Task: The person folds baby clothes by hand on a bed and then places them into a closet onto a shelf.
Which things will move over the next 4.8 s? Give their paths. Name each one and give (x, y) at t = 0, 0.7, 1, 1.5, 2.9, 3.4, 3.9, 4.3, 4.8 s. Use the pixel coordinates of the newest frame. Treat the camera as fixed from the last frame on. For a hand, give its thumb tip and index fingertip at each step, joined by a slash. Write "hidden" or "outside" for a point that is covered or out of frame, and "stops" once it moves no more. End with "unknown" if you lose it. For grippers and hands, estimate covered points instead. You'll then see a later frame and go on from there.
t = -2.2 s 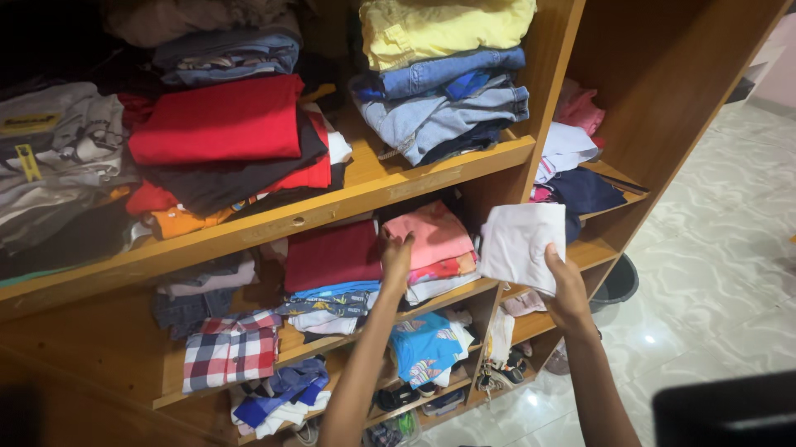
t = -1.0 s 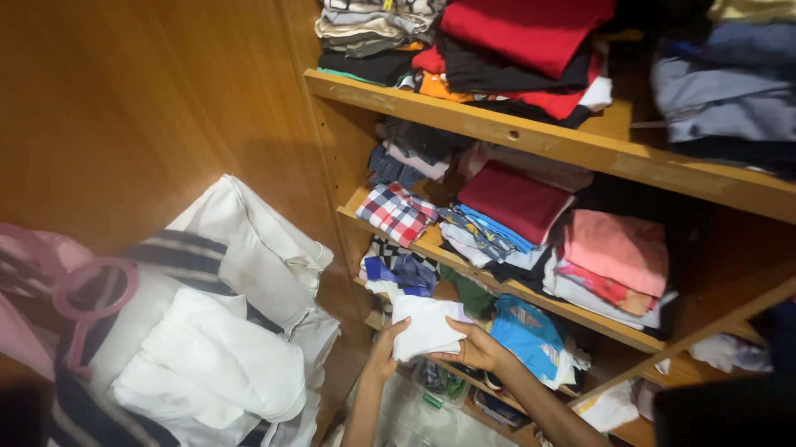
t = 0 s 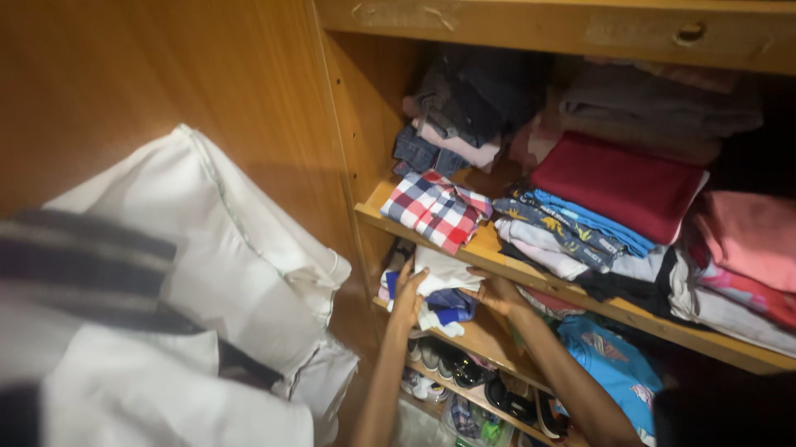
red, white and navy plaid shirt: (435, 209) (435, 209) (435, 209) (435, 209) outside outside outside outside outside
left hand: (426, 272)/(416, 256) (419, 265)/(417, 255) (415, 253)/(413, 244) (412, 224)/(412, 233) outside outside/(505, 19) outside/(507, 12) outside/(509, 12) outside/(505, 1)
right hand: (475, 270)/(467, 265) (448, 283)/(451, 264) (447, 277)/(454, 263) (437, 320)/(427, 304) (661, 5)/outside outside outside outside (608, 17)/outside

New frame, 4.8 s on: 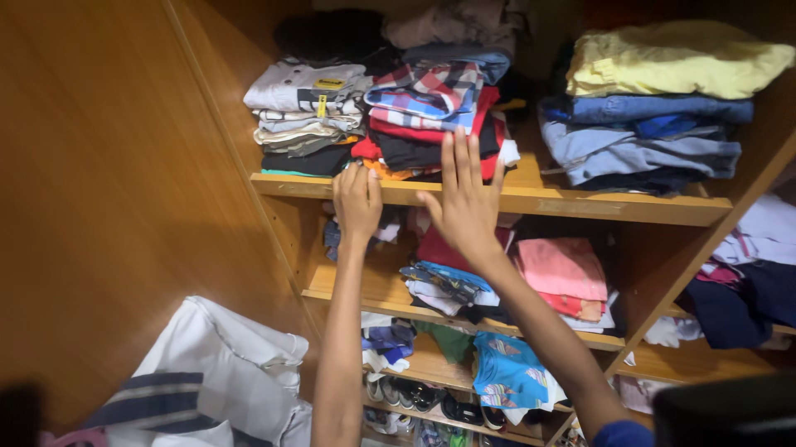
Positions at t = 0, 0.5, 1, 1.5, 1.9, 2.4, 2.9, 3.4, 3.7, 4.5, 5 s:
left hand: (373, 171)/(371, 179) (372, 178)/(373, 176) (394, 212)/(404, 208) (729, 437)/(741, 436) outside outside unknown
right hand: (417, 194)/(452, 138) (445, 214)/(458, 168) (470, 247)/(477, 211) (747, 445)/(753, 402) outside outside unknown

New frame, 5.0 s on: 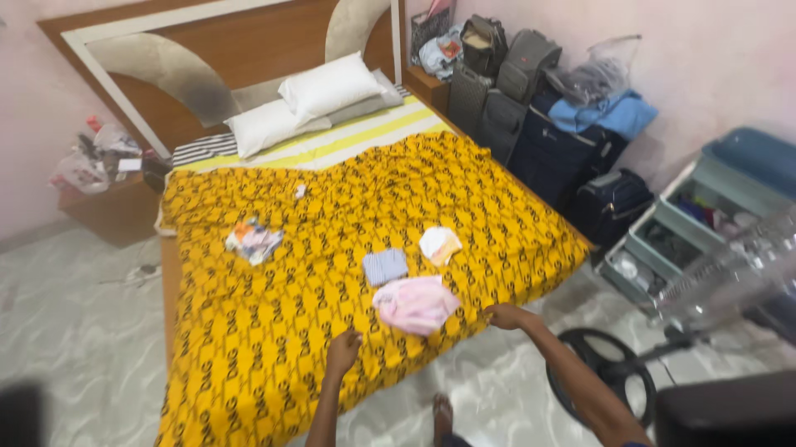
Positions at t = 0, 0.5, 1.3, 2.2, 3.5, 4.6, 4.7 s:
folded blue checked garment: (384, 266) (384, 266) (381, 264) (435, 215) outside hidden hidden
white and yellow baby garment: (439, 245) (439, 245) (438, 242) (514, 218) outside hidden hidden
left hand: (364, 333)/(362, 328) (371, 277)/(368, 278) (374, 264)/(374, 261) (419, 217)/(425, 212) outside unknown
right hand: (484, 322)/(476, 313) (449, 265)/(447, 263) (441, 245)/(442, 241) (533, 205)/(528, 201) outside unknown

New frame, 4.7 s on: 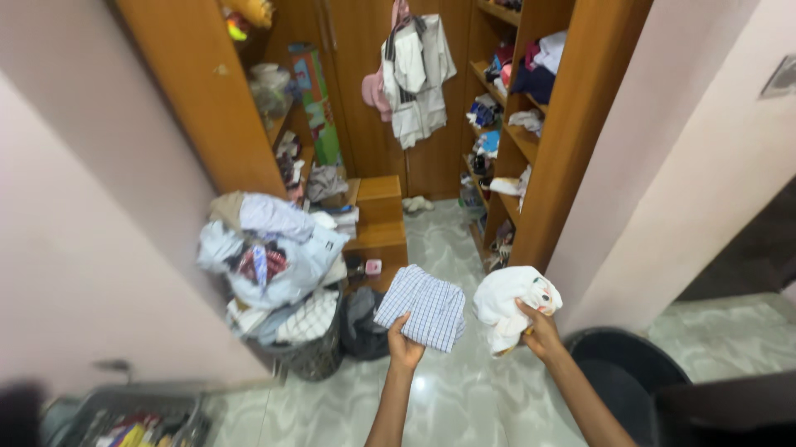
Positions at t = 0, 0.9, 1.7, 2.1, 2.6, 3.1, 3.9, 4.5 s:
folded blue checked garment: (422, 307) (403, 212) (329, 204) (327, 218) (318, 227) (312, 239) (319, 210) (347, 175)
white and yellow baby garment: (515, 305) (466, 186) (382, 172) (335, 208) hidden hidden hidden hidden
left hand: (405, 315)/(410, 301) (398, 215)/(398, 212) (328, 206)/(322, 206) (328, 220)/(321, 223) (322, 229)/(314, 234) (318, 239)/(311, 250) (322, 209)/(314, 216) (341, 176)/(340, 183)
right hand: (516, 303)/(519, 290) (470, 181)/(467, 180) (381, 164)/(376, 168) (331, 203)/(326, 207) (288, 206)/(288, 208) (280, 218)/(279, 221) (301, 197)/(304, 212) (348, 164)/(344, 175)

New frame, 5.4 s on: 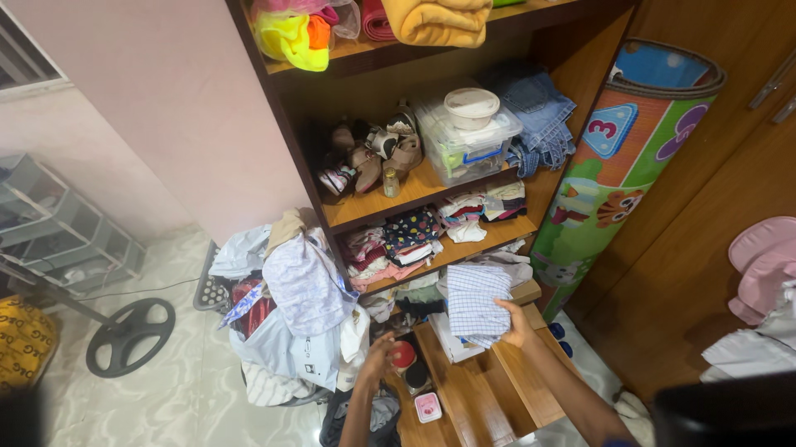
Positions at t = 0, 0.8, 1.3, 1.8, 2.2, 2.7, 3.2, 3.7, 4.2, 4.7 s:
folded blue checked garment: (478, 302) (448, 299) (443, 285) hidden hidden hidden hidden hidden hidden hidden
left hand: (393, 338)/(393, 331) (417, 293)/(417, 283) (414, 282)/(415, 271) (417, 285)/(418, 273) (419, 292)/(420, 277) (381, 332)/(383, 329) outside/(189, 446) outside outside outside
right hand: (493, 296)/(480, 293) (461, 293)/(453, 293) (454, 278)/(445, 276) (438, 244)/(431, 239) (443, 261)/(435, 255) (381, 310)/(371, 312) (202, 437)/(183, 439) outside outside outside

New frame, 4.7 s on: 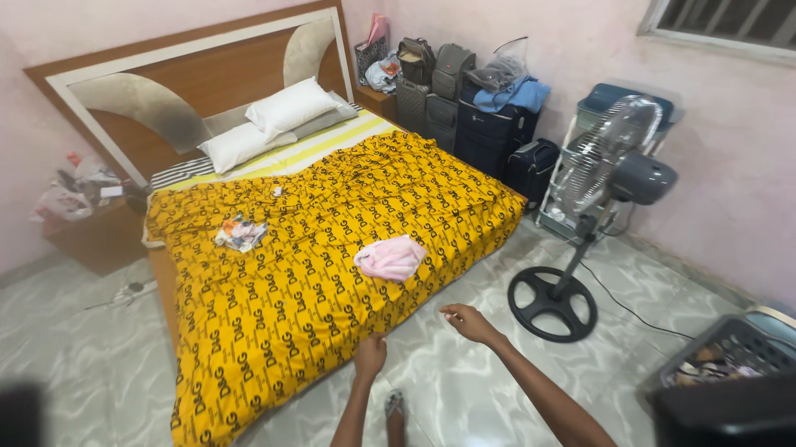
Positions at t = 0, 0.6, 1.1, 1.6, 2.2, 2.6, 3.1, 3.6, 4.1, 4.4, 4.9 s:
pale pink baby garment: (389, 258) (389, 258) (393, 252) (423, 238) (465, 267) (525, 315) (410, 306) (267, 279) (221, 270) (237, 273) (254, 288)
left hand: (385, 336)/(384, 332) (382, 275)/(379, 274) (387, 250)/(384, 251) (414, 212)/(421, 210) (485, 266)/(492, 272) (522, 291)/(532, 300) (405, 262)/(416, 260) (267, 266)/(259, 254) (211, 258)/(203, 262) (220, 272)/(219, 283) (241, 287)/(238, 298)
right hand: (446, 316)/(440, 309) (416, 252)/(413, 250) (440, 258)/(438, 255) (445, 207)/(444, 217) (515, 258)/(514, 250) (532, 306)/(532, 305) (418, 290)/(425, 266) (264, 248)/(262, 245) (250, 239)/(254, 240) (253, 237)/(252, 232) (238, 248)/(231, 230)

